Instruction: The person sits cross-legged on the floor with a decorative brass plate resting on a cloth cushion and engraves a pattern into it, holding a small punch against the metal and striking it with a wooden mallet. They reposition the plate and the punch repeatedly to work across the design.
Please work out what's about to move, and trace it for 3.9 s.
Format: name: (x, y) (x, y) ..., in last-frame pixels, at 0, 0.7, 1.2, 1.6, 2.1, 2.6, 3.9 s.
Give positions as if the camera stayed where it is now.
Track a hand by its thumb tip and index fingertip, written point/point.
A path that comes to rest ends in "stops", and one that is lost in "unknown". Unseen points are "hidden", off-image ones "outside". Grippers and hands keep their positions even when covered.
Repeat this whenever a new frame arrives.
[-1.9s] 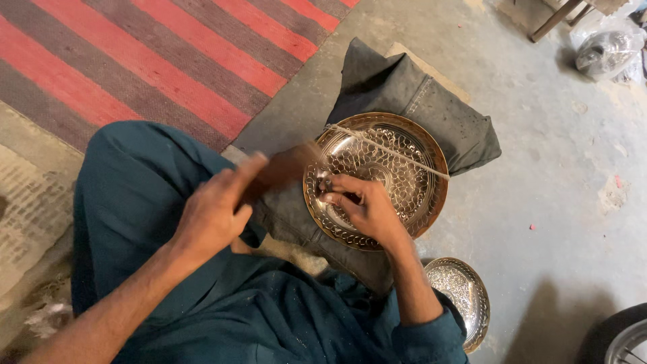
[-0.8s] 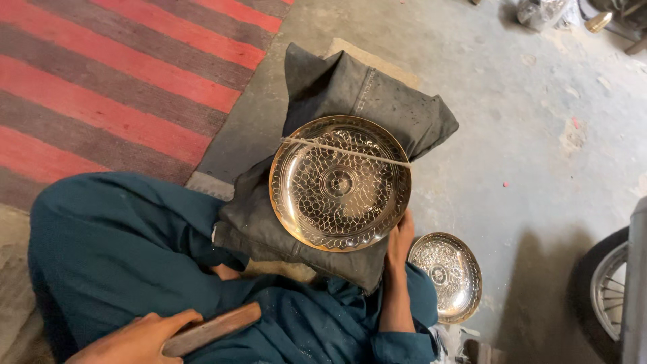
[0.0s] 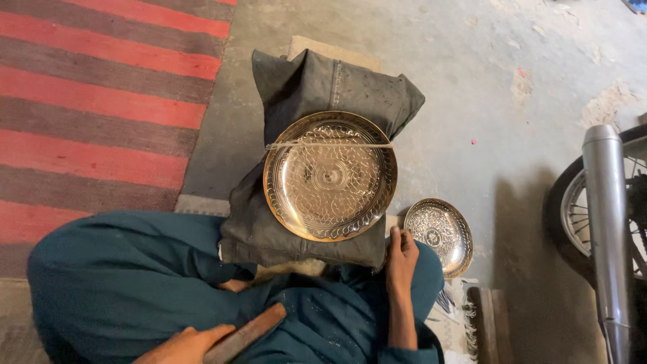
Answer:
wooden mallet: (227, 348) (233, 258) (260, 221) (268, 185) (266, 174) (275, 171) (263, 172)
left hand: (225, 363)/(231, 326) (232, 286)/(233, 237) (252, 251)/(253, 209) (249, 212)/(264, 167) (255, 185)/(295, 144) (257, 174)/(300, 147) (259, 175)/(299, 148)
right hand: (396, 229)/(389, 240) (348, 205)/(355, 191) (337, 198)/(345, 185) (334, 198)/(341, 184) (335, 199)/(344, 182) (334, 198)/(343, 185) (334, 200)/(338, 186)

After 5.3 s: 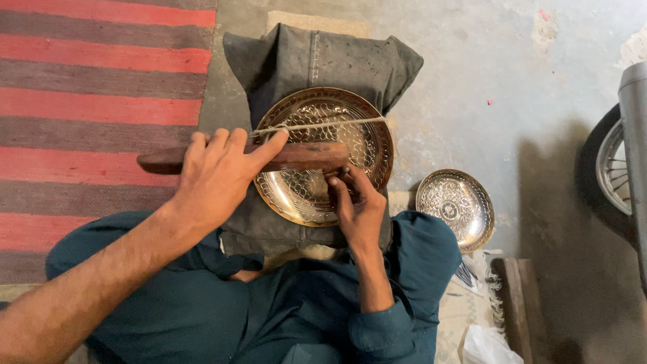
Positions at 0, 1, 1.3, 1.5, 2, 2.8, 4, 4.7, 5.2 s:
wooden mallet: (248, 159) (257, 171) (254, 175) (251, 174) (268, 167) (267, 165) (249, 167) (260, 176) (266, 172)
left hand: (245, 156)/(286, 129) (250, 183)/(282, 137) (252, 185)/(280, 137) (250, 181)/(281, 136) (246, 173)/(279, 140) (251, 181)/(274, 135) (247, 172)/(276, 130) (247, 198)/(268, 143) (248, 183)/(282, 144)

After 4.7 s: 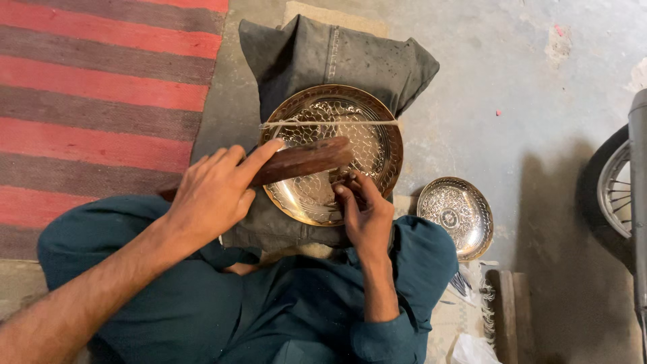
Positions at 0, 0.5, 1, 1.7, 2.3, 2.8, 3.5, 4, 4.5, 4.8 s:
wooden mallet: (265, 170) (272, 167) (257, 169) (270, 164) (261, 168) (258, 166) (284, 156) (267, 163) (210, 353) (241, 334)
small metal punch: (346, 179) (345, 179) (344, 183) (344, 179) (344, 183) (347, 177) (343, 174) (365, 176) (432, 164) (407, 137)
left hand: (250, 190)/(277, 137) (252, 176)/(291, 139) (252, 175)/(288, 137) (255, 178)/(279, 131) (254, 175)/(278, 129) (245, 177)/(275, 135) (259, 180)/(281, 127) (239, 189)/(260, 135) (199, 361)/(204, 343) (260, 216)/(253, 206)
right hand: (341, 189)/(348, 169) (340, 188)/(348, 170) (340, 189)/(346, 168) (340, 189)/(345, 171) (340, 189)/(343, 168) (342, 186)/(347, 166) (338, 184)/(338, 166) (366, 178)/(367, 164) (433, 162)/(434, 153) (400, 135)/(396, 125)

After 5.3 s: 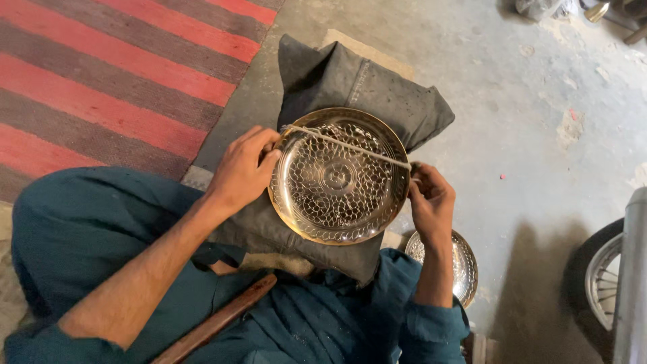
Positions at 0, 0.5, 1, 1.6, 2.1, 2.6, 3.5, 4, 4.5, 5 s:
wooden mallet: (210, 326) (210, 326) (173, 295) (207, 179) (210, 168) (212, 170) (215, 162) (226, 160) (215, 161) (231, 158)
small metal punch: (419, 180) (347, 202) (318, 189) (320, 186) (318, 187) (317, 189) (317, 190) (315, 187) stops
left hand: (277, 153)/(275, 144) (234, 259)/(225, 260) (179, 325)/(209, 279) (225, 202)/(244, 151) (231, 173)/(267, 138) (234, 173)/(267, 133) (230, 169)/(265, 136) (234, 174)/(262, 130) (229, 169)/(262, 135) (234, 172)/(262, 126)
right hand: (407, 177)/(408, 164) (348, 206)/(350, 191) (315, 195)/(316, 183) (314, 192)/(319, 177) (314, 191)/(319, 181) (314, 191)/(319, 184) (312, 193)/(314, 186) (313, 194)/(314, 182) (312, 193)/(312, 177) (311, 189)/(311, 177)

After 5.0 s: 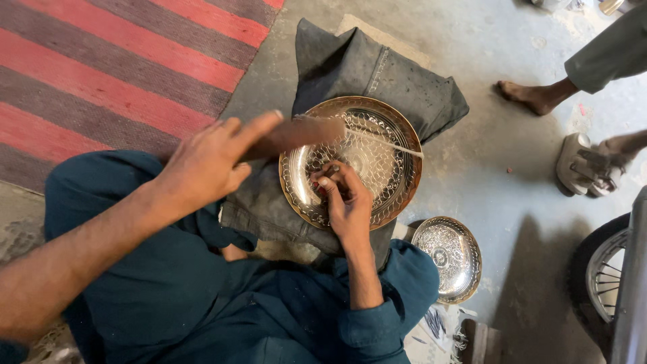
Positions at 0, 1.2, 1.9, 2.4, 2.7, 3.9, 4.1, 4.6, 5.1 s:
wooden mallet: (258, 145) (239, 176) (238, 170) (250, 161) (235, 164) (250, 162) (252, 159) (219, 165) (241, 223)
small metal punch: (327, 174) (322, 178) (319, 178) (320, 178) (323, 178) (323, 177) (322, 178) (332, 175) (313, 181)
left hand: (247, 160)/(278, 113) (232, 201)/(249, 145) (232, 178)/(261, 138) (235, 180)/(256, 138) (229, 171)/(256, 135) (233, 189)/(250, 138) (243, 186)/(253, 135) (216, 174)/(248, 133) (243, 261)/(235, 209)
right hand: (323, 179)/(323, 167) (319, 185)/(323, 166) (319, 185)/(319, 172) (320, 187)/(322, 167) (319, 187)/(320, 165) (320, 182)/(320, 165) (320, 182)/(320, 166) (329, 177)/(328, 168) (317, 191)/(309, 173)

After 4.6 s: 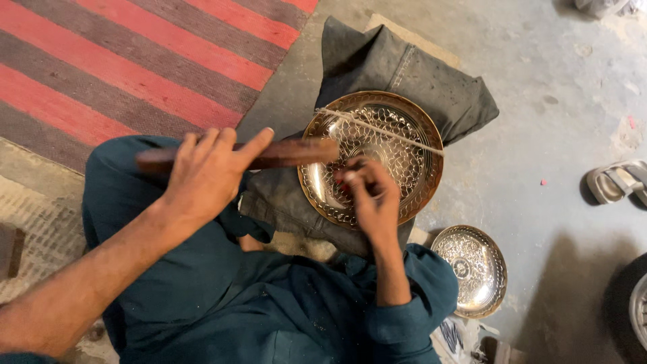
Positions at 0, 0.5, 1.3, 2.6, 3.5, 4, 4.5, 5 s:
wooden mallet: (243, 156) (259, 214) (259, 184) (258, 185) (258, 187) (268, 196) (257, 193) (255, 191)
small metal punch: (351, 172) (332, 177) (332, 180) (332, 179) (332, 180) (324, 179) (321, 181) (329, 176)
left hand: (239, 164)/(272, 126) (259, 251)/(255, 200) (259, 213)/(256, 156) (253, 204)/(261, 155) (258, 203)/(259, 151) (266, 229)/(259, 176) (253, 217)/(259, 167) (248, 225)/(247, 173)
right hand: (348, 174)/(347, 165) (335, 187)/(328, 169) (331, 188)/(329, 170) (335, 187)/(330, 172) (338, 188)/(331, 171) (329, 188)/(322, 178) (327, 191)/(319, 182) (334, 186)/(326, 174)

